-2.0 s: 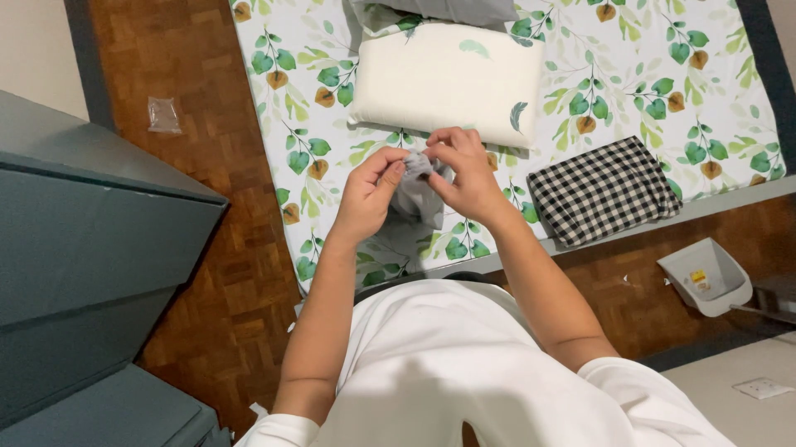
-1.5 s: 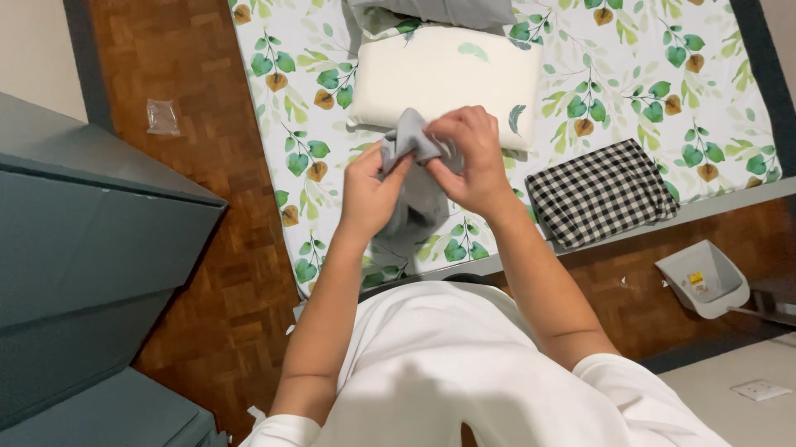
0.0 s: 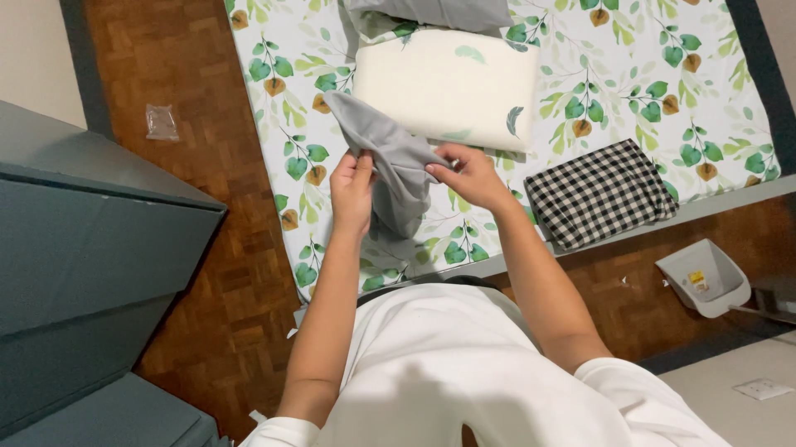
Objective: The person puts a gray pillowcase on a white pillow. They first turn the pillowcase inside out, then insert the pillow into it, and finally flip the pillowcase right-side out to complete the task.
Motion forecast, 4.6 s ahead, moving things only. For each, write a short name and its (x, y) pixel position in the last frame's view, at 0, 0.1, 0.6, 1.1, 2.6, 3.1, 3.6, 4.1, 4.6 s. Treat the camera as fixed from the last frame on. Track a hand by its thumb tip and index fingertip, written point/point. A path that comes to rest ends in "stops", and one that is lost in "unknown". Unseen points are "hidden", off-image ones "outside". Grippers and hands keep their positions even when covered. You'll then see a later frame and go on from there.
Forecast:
gray pillowcase: (393, 164) (389, 162) (414, 168) (424, 162) (407, 197) (350, 142) (331, 202) (380, 189) (378, 184)
left hand: (366, 154)/(371, 150) (358, 151)/(366, 147) (429, 176)/(424, 171) (415, 169)/(415, 162) (413, 146)/(413, 145) (278, 95)/(289, 77) (289, 139)/(290, 145) (337, 170)/(312, 133) (310, 150)/(317, 129)
right hand: (428, 170)/(430, 163) (432, 165)/(429, 165) (441, 143)/(435, 154) (478, 122)/(469, 132) (412, 177)/(429, 144) (408, 175)/(413, 165) (394, 189)/(387, 176) (412, 151)/(409, 141) (440, 194)/(433, 174)

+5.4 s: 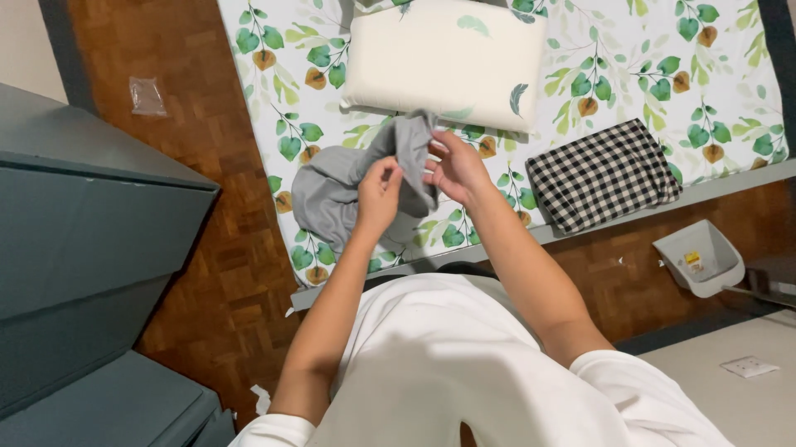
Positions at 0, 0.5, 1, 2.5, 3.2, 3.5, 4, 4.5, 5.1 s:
gray pillowcase: (358, 180) (378, 192) (379, 202) (415, 159) (445, 107) (437, 117) (453, 16) (429, 99) (448, 7)
left hand: (401, 172)/(401, 170) (378, 159)/(382, 156) (370, 153)/(374, 151) (339, 118)/(338, 120) (346, 221)/(349, 219) (333, 140)/(311, 118) (313, 133)/(312, 108) (298, 93)/(299, 91) (295, 165)/(296, 144)
right hand: (431, 129)/(428, 133) (411, 161)/(411, 128) (424, 162)/(420, 156) (495, 87)/(497, 86) (507, 205)/(507, 204) (527, 108)/(531, 101) (556, 108)/(552, 102) (557, 103)/(558, 102) (572, 150)/(566, 152)

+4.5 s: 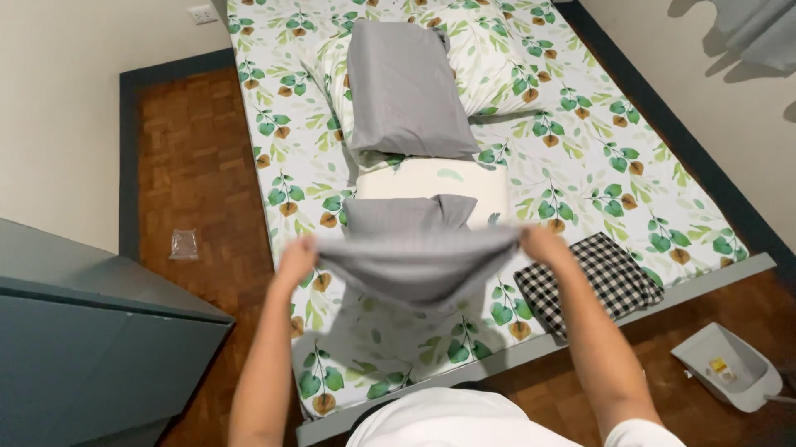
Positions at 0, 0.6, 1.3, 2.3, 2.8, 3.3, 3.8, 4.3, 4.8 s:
gray pillowcase: (417, 248) (422, 188) (413, 268) (410, 245) (417, 260) (423, 267) (409, 253) (400, 260) (422, 276)
left hand: (312, 251)/(313, 249) (305, 308)/(307, 290) (325, 293)/(332, 282) (444, 308)/(439, 273) (439, 294)/(435, 270) (420, 280)/(423, 274) (419, 270)/(425, 266) (425, 310)/(428, 277) (374, 316)/(375, 303)
right hand: (522, 245)/(524, 244) (539, 282)/(535, 284) (520, 273)/(523, 278) (467, 255)/(461, 271) (487, 248)/(479, 261) (494, 256)/(483, 265) (442, 280)/(453, 246) (450, 287)/(439, 287) (533, 252)/(529, 251)

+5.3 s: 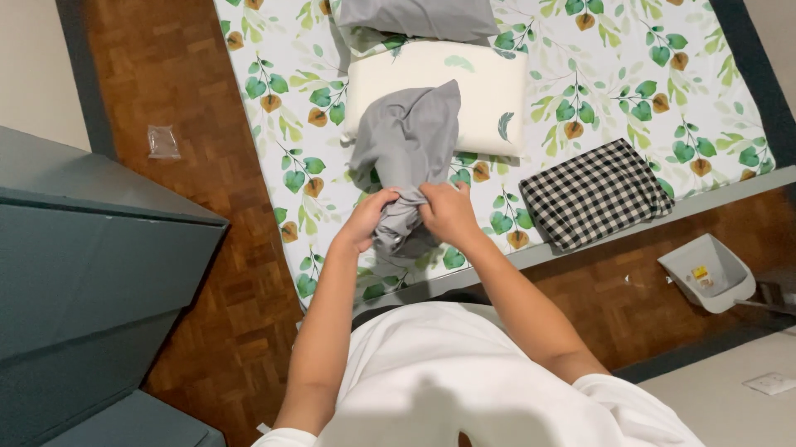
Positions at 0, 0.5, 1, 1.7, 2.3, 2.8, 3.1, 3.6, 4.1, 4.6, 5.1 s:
gray pillowcase: (408, 161) (419, 171) (410, 154) (473, 270) (498, 293) (438, 236) (422, 208) (446, 210) (441, 211) (419, 176) (422, 203)
left hand: (399, 192)/(403, 187) (403, 209)/(411, 196) (433, 202)/(432, 217) (431, 217)/(437, 223) (479, 289)/(496, 252) (457, 203)/(467, 208) (393, 171)/(397, 175) (437, 220)/(424, 166) (429, 187)/(440, 171) (305, 154)/(308, 142) (322, 195)/(321, 197)
right hand: (424, 204)/(423, 202) (424, 190)/(424, 195) (431, 231)/(426, 194) (556, 312)/(553, 283) (500, 242)/(488, 279) (459, 237)/(472, 189) (497, 206)/(499, 178) (478, 183)/(463, 158) (489, 189)/(491, 172) (539, 200)/(533, 181) (508, 181)/(503, 187)

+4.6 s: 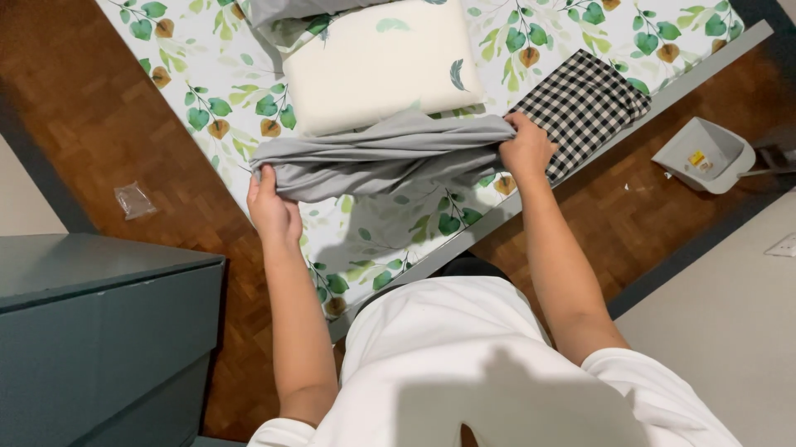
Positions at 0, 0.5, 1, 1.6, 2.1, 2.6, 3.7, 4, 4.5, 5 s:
gray pillowcase: (386, 155) (402, 181) (449, 199) (382, 192) (410, 187) (453, 165) (421, 200) (438, 189) (408, 191) (403, 190)
left hand: (265, 168)/(265, 156) (304, 203)/(305, 204) (426, 185)/(421, 149) (385, 144)/(399, 148) (391, 190)/(374, 147) (366, 188)/(367, 180) (376, 206)/(366, 167) (430, 195)/(394, 124) (376, 186)/(382, 184) (415, 199)/(402, 187)
right hand: (514, 143)/(502, 126) (478, 133)/(476, 141) (442, 174)/(434, 159) (409, 196)/(404, 147) (455, 161)/(433, 156) (523, 96)/(514, 91) (430, 160)/(410, 157) (415, 145)/(414, 163) (452, 160)/(442, 143) (407, 195)/(394, 165)

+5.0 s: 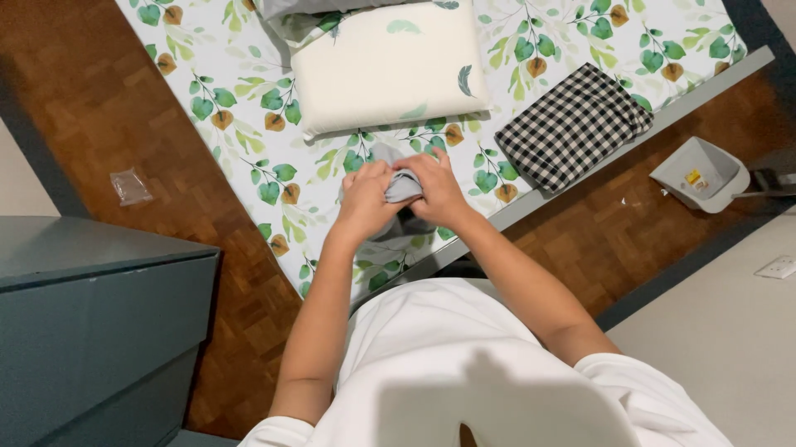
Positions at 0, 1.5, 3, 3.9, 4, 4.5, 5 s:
gray pillowcase: (402, 192) (428, 170) (430, 201) (420, 166) (417, 162) (436, 168) (424, 177)
left hand: (413, 202)/(401, 189) (342, 179)/(341, 165) (410, 165)/(409, 160) (376, 166)/(381, 143) (364, 165)/(367, 144) (389, 208)/(378, 184) (390, 191)/(393, 195)
right hand: (405, 197)/(394, 167) (515, 150)/(514, 136) (439, 147)/(455, 128) (442, 156)/(454, 154) (455, 146)/(465, 149) (497, 127)/(500, 134) (458, 159)/(465, 123)

